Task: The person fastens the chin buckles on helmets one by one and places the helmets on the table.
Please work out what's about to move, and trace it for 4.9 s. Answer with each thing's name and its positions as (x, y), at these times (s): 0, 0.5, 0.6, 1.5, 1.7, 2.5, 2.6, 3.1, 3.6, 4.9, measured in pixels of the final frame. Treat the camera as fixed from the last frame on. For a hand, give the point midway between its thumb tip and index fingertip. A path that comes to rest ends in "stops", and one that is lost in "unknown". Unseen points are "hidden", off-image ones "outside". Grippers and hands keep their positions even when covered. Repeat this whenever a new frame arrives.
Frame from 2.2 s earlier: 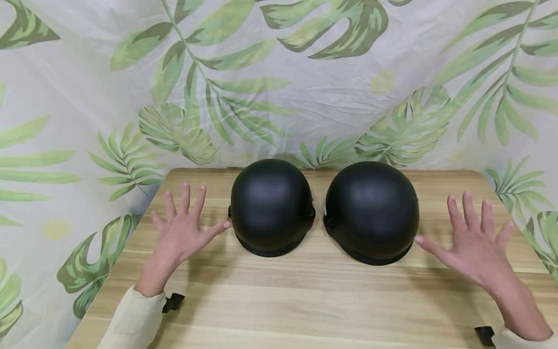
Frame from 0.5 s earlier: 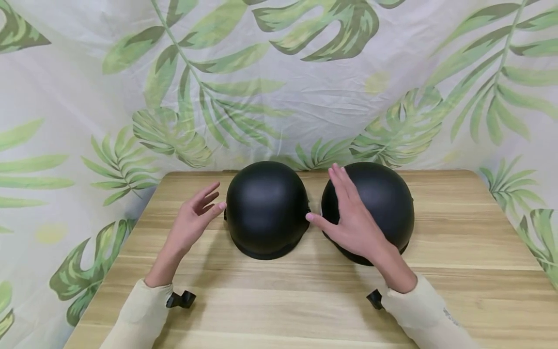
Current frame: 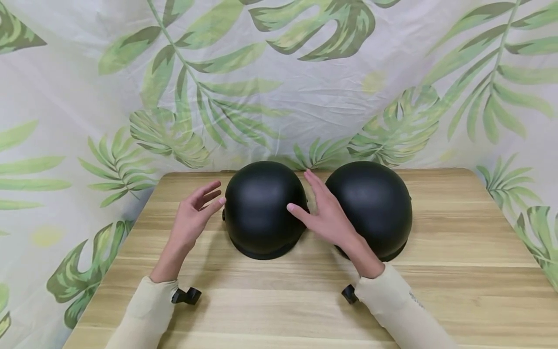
black helmet: (265, 209) (265, 209) (265, 209) (259, 210) (255, 210) (252, 209) (252, 209) (252, 209) (244, 208) (246, 208)
left hand: (214, 189) (216, 190) (217, 191) (213, 194) (210, 194) (207, 195) (207, 195) (207, 194) (202, 189) (203, 189)
right hand: (287, 188) (284, 188) (284, 188) (276, 194) (273, 193) stops

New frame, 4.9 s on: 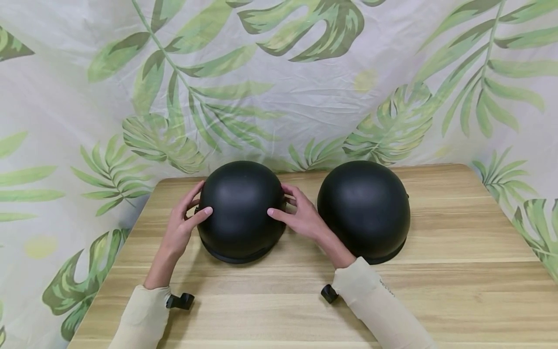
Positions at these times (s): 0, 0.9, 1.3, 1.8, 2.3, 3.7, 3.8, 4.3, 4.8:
black helmet: (242, 211) (237, 210) (236, 207) (240, 206) (231, 208) (228, 205) (228, 203) (233, 202) (237, 204)
left hand: (198, 193) (194, 190) (193, 187) (193, 188) (183, 184) (182, 181) (185, 182) (207, 191) (217, 198)
right hand: (265, 197) (263, 194) (267, 193) (267, 190) (261, 196) (259, 199) stops

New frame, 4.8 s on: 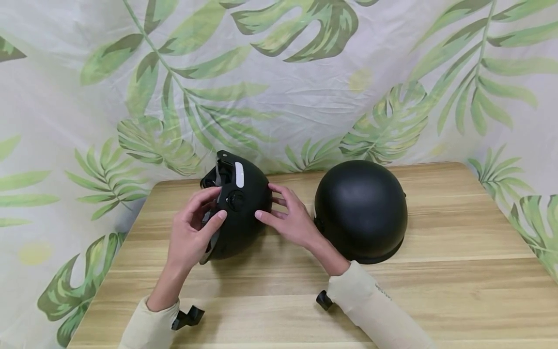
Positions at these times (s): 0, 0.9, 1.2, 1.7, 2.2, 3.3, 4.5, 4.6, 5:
black helmet: (234, 206) (245, 204) (244, 203) (240, 205) (242, 205) (240, 212) stops
left hand: (214, 200) (194, 192) (197, 194) (192, 193) (192, 192) (190, 194) (164, 193) (164, 194) (172, 198)
right hand: (253, 197) (267, 186) (268, 186) (272, 190) (275, 189) (276, 196) (228, 196) (223, 196) (213, 202)

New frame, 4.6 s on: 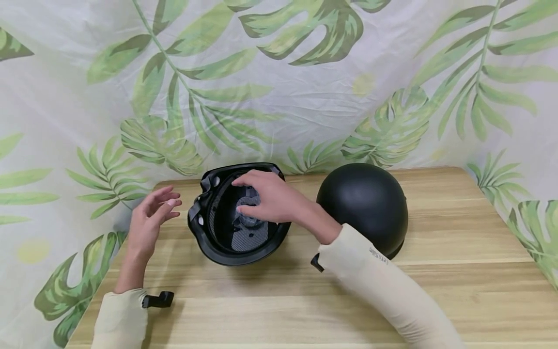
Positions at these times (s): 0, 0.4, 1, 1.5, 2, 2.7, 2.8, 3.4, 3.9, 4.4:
black helmet: (240, 213) (240, 213) (246, 217) (255, 215) (262, 207) (251, 217) stops
left hand: (167, 193) (175, 198) (183, 198) (192, 202) (197, 194) (185, 189) (184, 189) (198, 191) (206, 197) (207, 204)
right hand: (227, 197) (216, 203) (220, 206) (227, 215) (239, 209) (235, 224) (235, 224) (236, 226) (235, 222) (231, 218)

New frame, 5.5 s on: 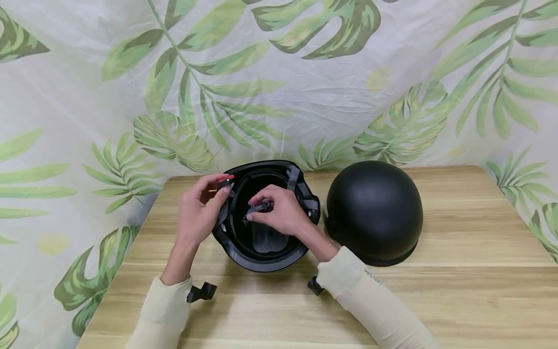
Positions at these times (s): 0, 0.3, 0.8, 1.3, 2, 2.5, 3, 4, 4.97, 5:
black helmet: (265, 215) (267, 215) (268, 214) (268, 214) (265, 208) (263, 209) (270, 211) (273, 210) (278, 207) (278, 207)
left hand: (221, 183) (231, 189) (233, 190) (233, 190) (230, 186) (225, 172) (244, 180) (248, 183) stops
right hand: (240, 209) (242, 204) (244, 201) (245, 212) (256, 194) (259, 194) (259, 196) (265, 182) (278, 189) (279, 188)

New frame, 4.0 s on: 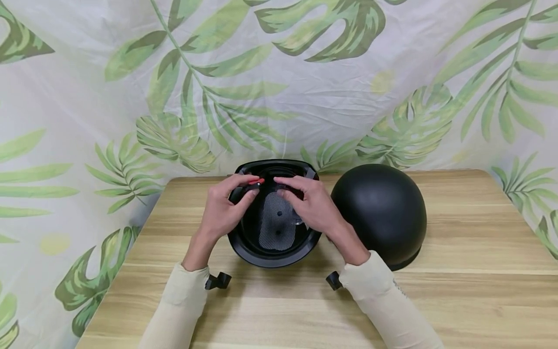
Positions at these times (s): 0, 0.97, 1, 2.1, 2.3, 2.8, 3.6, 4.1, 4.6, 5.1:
left hand: (249, 185) (252, 185) (252, 186) (250, 193) (251, 195) (250, 193) (253, 196) (249, 195) (248, 194) (245, 192)
right hand: (267, 185) (280, 191) (281, 191) (269, 192) stops

